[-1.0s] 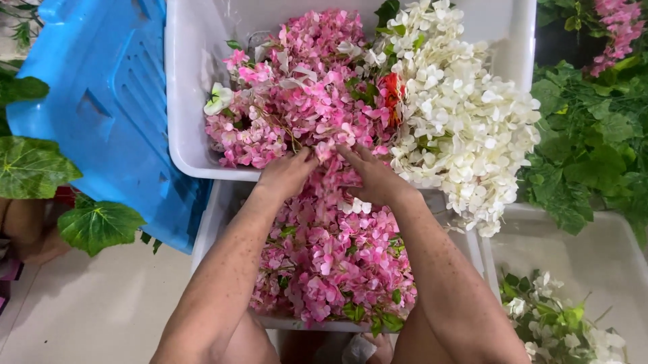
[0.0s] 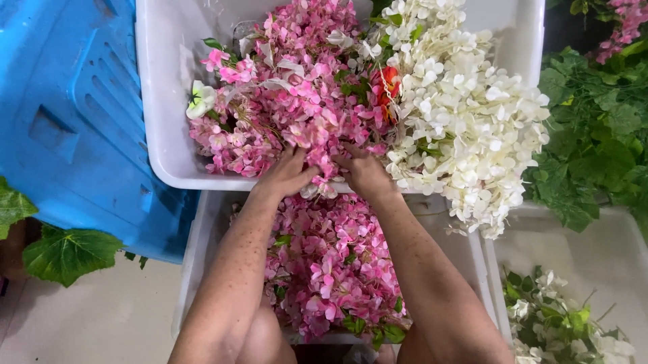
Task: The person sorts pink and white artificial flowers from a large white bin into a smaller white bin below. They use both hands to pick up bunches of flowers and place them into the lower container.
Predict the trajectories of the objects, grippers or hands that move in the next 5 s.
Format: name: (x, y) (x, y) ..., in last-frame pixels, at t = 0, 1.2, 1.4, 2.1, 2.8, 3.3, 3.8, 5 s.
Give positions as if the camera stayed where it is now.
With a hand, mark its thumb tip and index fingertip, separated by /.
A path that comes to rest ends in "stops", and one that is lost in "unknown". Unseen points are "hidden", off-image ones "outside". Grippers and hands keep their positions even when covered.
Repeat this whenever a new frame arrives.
pink artificial flower bunch: (316, 129) (313, 124) (314, 122) (316, 111) (321, 111) (316, 100) (314, 108) (301, 97)
left hand: (320, 171)/(308, 145) (322, 188)/(323, 167) (320, 180)/(322, 164) (319, 141)/(321, 120) (314, 143)/(303, 125) (318, 127)/(312, 119) (318, 124)/(325, 115) (308, 113)/(310, 129)
right hand: (345, 173)/(333, 156) (336, 175)/(346, 166) (342, 176)/(340, 172) (327, 156)/(326, 146) (323, 163)/(321, 154) (339, 153)/(344, 117) (317, 150)/(325, 131) (330, 144)/(328, 105)

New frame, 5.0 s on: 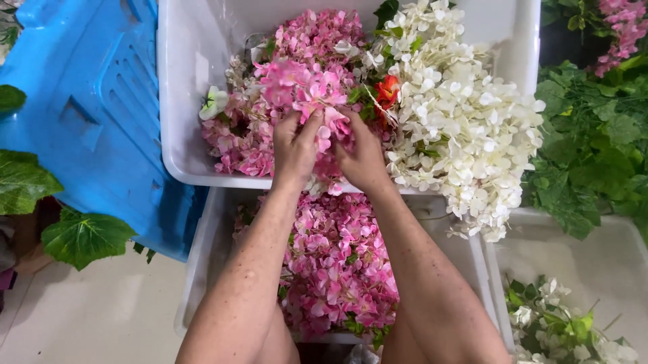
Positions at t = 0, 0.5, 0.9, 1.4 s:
pink artificial flower bunch: (312, 103) (324, 116) (324, 118) (347, 113)
left hand: (319, 117)/(320, 132) (325, 130)/(320, 133) (326, 143)/(330, 135) (327, 175)/(333, 163)
right hand: (337, 147)/(336, 111) (354, 135)/(361, 114) (354, 139)/(352, 126) (404, 106)/(402, 94)

